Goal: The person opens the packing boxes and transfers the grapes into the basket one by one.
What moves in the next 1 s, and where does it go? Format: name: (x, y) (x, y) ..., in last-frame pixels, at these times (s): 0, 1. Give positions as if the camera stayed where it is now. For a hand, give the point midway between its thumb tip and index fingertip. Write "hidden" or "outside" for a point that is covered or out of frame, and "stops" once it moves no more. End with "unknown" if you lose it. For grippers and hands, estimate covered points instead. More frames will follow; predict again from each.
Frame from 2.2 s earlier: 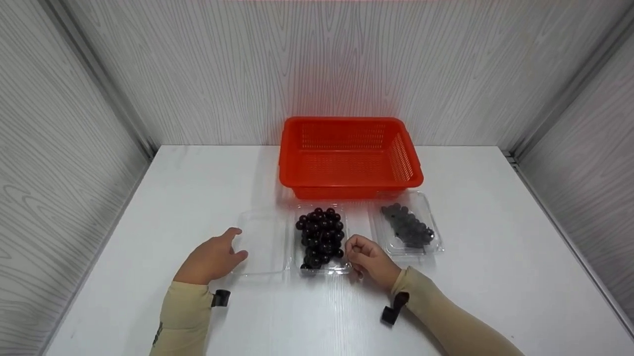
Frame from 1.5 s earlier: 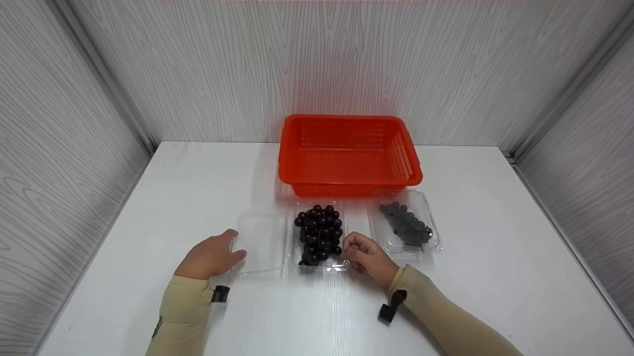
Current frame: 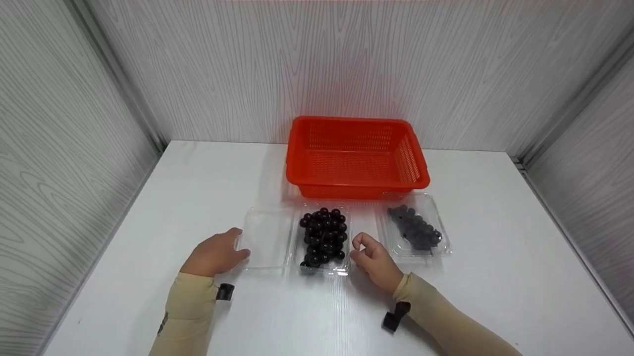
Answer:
left hand: (239, 238) (254, 197)
right hand: (349, 248) (349, 224)

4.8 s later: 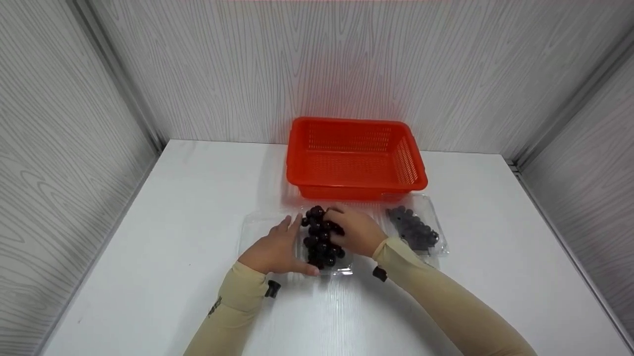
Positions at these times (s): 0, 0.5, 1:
large bunch of dark grapes: (322, 237) (326, 232) (332, 226)
right hand: (323, 224) (330, 222) (340, 215)

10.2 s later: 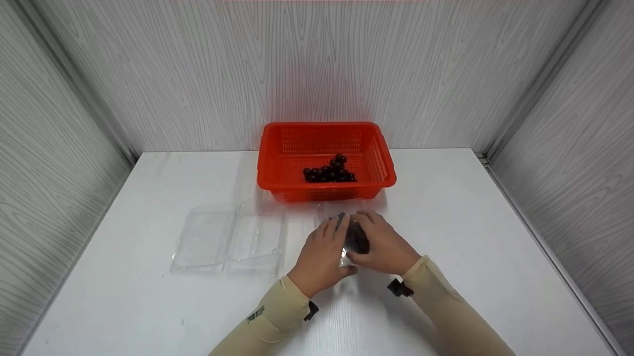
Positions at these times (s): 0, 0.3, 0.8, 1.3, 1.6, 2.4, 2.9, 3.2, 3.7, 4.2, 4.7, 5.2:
clear plastic clamshell box: (348, 232) (343, 230) (336, 227) stops
small bunch of dark grapes: (352, 233) (348, 232) (340, 228) stops
left hand: (348, 237) (343, 238) (331, 237) stops
right hand: (342, 232) (347, 228) (346, 235) (351, 242) (350, 240) (355, 245) stops

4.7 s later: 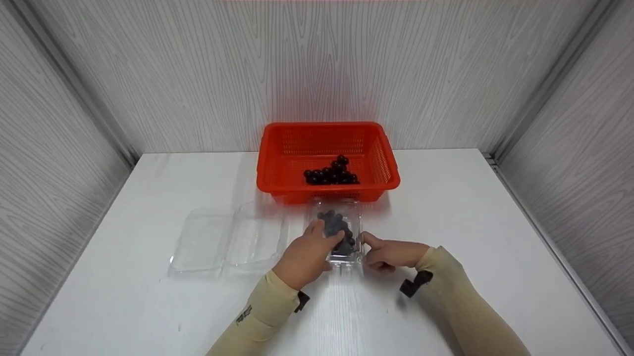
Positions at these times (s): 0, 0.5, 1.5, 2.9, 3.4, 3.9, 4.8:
small bunch of dark grapes: (337, 232) (335, 237) (343, 250) (353, 255) stops
left hand: (333, 246) (332, 246) (338, 246) (362, 240) (363, 237) (363, 235) (360, 245)

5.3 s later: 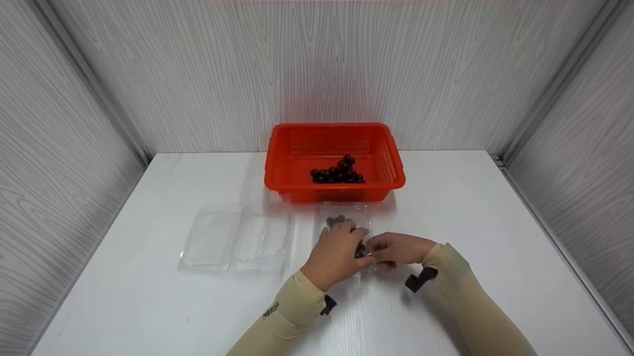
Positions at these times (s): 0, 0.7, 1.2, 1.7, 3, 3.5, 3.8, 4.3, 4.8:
small bunch of dark grapes: (345, 233) (345, 233) (345, 233) (345, 233) (345, 233) (345, 233) (345, 233) (345, 233) (378, 245)
left hand: (365, 243) (367, 242) (369, 227) (354, 223) (292, 234) (294, 236) (306, 221) (343, 236) (350, 246)
right hand: (365, 256) (367, 256) (372, 256) (374, 255) (379, 240) (379, 238) (380, 230) (370, 228) (367, 244)

